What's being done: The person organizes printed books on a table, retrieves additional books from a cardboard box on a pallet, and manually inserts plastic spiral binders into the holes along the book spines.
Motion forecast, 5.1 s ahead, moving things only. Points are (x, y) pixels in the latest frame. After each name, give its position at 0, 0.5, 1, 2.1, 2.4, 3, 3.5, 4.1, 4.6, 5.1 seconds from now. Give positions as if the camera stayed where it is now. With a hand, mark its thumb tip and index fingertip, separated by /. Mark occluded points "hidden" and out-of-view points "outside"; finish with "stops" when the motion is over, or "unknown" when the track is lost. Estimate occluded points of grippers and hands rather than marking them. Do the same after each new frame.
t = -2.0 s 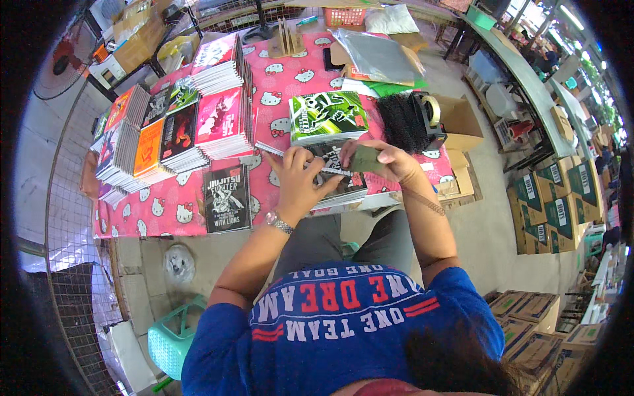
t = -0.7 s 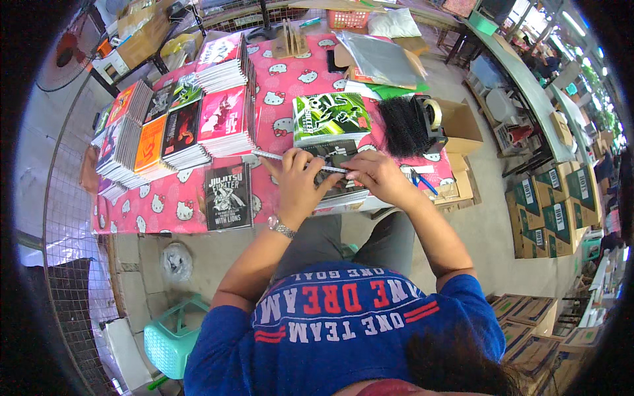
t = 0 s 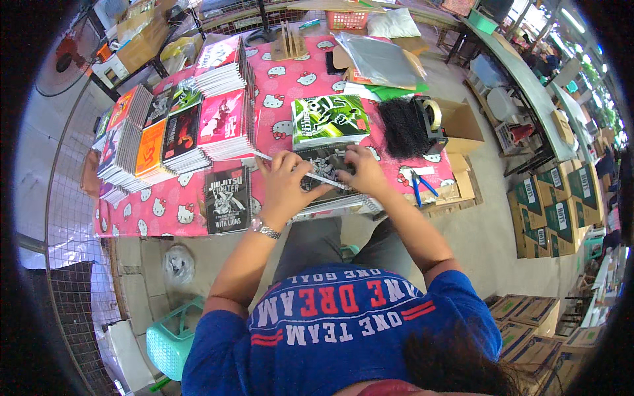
black Jiujitsu Fighter notebook: (305, 174) (308, 170) (305, 169) (320, 171) (327, 172) (333, 177) (338, 175) (325, 160) (325, 155) (303, 159)
dark green grip pad: (346, 164) (357, 169) (343, 160) (350, 157) (331, 153) (326, 151) (378, 137) (383, 185) stops
blue-handled pliers: (421, 185) (421, 185) (421, 185) (421, 185) (421, 185) (421, 185) (421, 185) (418, 182) (300, 189) (348, 177)
black spiral coil: (365, 199) (352, 187) (330, 177) (332, 173) (333, 168) (336, 170) (339, 153) (325, 138) (326, 143) (301, 147)
left hand: (326, 189)/(308, 173) (334, 188)/(317, 171) (314, 178)/(299, 162) (325, 181)/(314, 162) (323, 172)/(311, 154) (310, 167)/(305, 155) (306, 158)/(299, 151) (292, 162)/(289, 157) (295, 167)/(290, 156) (257, 171)/(254, 163)
right hand: (341, 171)/(347, 156) (371, 185)/(342, 170) (364, 178)/(329, 158) (360, 166)/(330, 152) (358, 163)/(329, 153) (350, 160)/(321, 151) (367, 151)/(371, 136) (406, 181)/(414, 171) (306, 191)/(307, 165) (341, 186)/(341, 170)

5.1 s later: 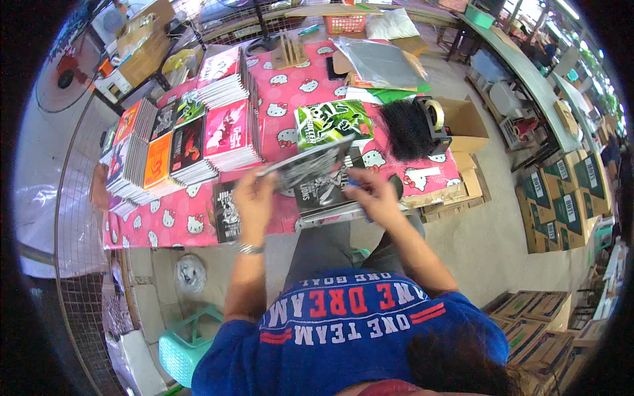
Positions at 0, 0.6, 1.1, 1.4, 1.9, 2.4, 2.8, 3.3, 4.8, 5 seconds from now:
black Jiujitsu Fighter notebook: (309, 166) (241, 206) stops
black Jiujitsu Fighter notebook: (329, 186) (329, 186) (329, 186) (329, 186) (329, 186) (329, 186) (336, 181) (320, 182) (316, 174) (317, 170)
blue-handled pliers: (355, 183) (436, 180) stops
black spiral coil: (307, 153) (262, 205) (258, 207) hidden hidden hidden hidden hidden hidden hidden
black spiral coil: hidden hidden hidden hidden hidden (392, 137) (411, 158) (414, 188) (398, 188) (398, 176)
left hand: (265, 179)/(261, 172) (246, 204)/(235, 188) (242, 198)/(231, 187) (328, 157)/(328, 153) (334, 164)/(333, 154) (338, 164)/(337, 154) (337, 162)/(335, 145) (328, 169)/(335, 158) (354, 176)/(351, 167) (354, 179)/(355, 167)
right hand: (349, 191)/(349, 175) (376, 141)/(378, 138) (397, 123)/(390, 119) (399, 109)/(390, 106) (367, 153)/(371, 142) (385, 126)/(383, 123) (416, 141)/(401, 138) (409, 184)/(404, 179) (372, 179)/(365, 159) (368, 178)/(365, 156)

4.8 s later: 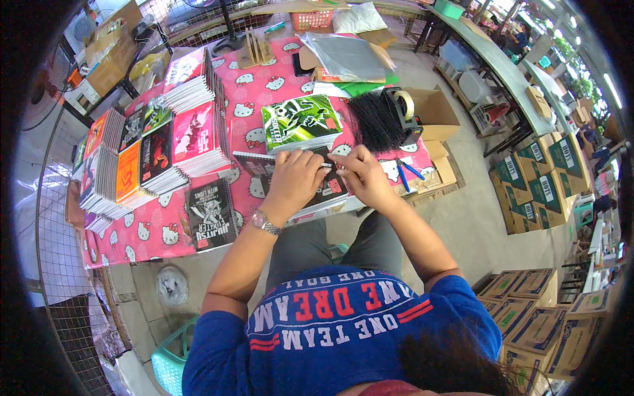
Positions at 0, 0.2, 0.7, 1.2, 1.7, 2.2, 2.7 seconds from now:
black Jiujitsu Fighter notebook: (284, 173) (286, 169) (285, 170) (291, 167) (297, 167) stops
dark green grip pad: hidden hidden (363, 182) (343, 146) (361, 164) (335, 160) (338, 159)
black spiral coil: (369, 180) (369, 169) (367, 167) (372, 178) (379, 184) (369, 180) (366, 187)
left hand: (324, 172)/(320, 163) (324, 175)/(324, 163) (325, 180)/(324, 169) (320, 180)/(308, 171) (327, 181)/(313, 168) (311, 178)/(292, 162) (313, 179)/(296, 162)
right hand: (342, 174)/(333, 154) (338, 173)/(334, 151) (361, 177)/(364, 162) (363, 137)/(328, 141) (369, 161)/(341, 162) (348, 168)/(332, 163) (360, 159)/(330, 160)

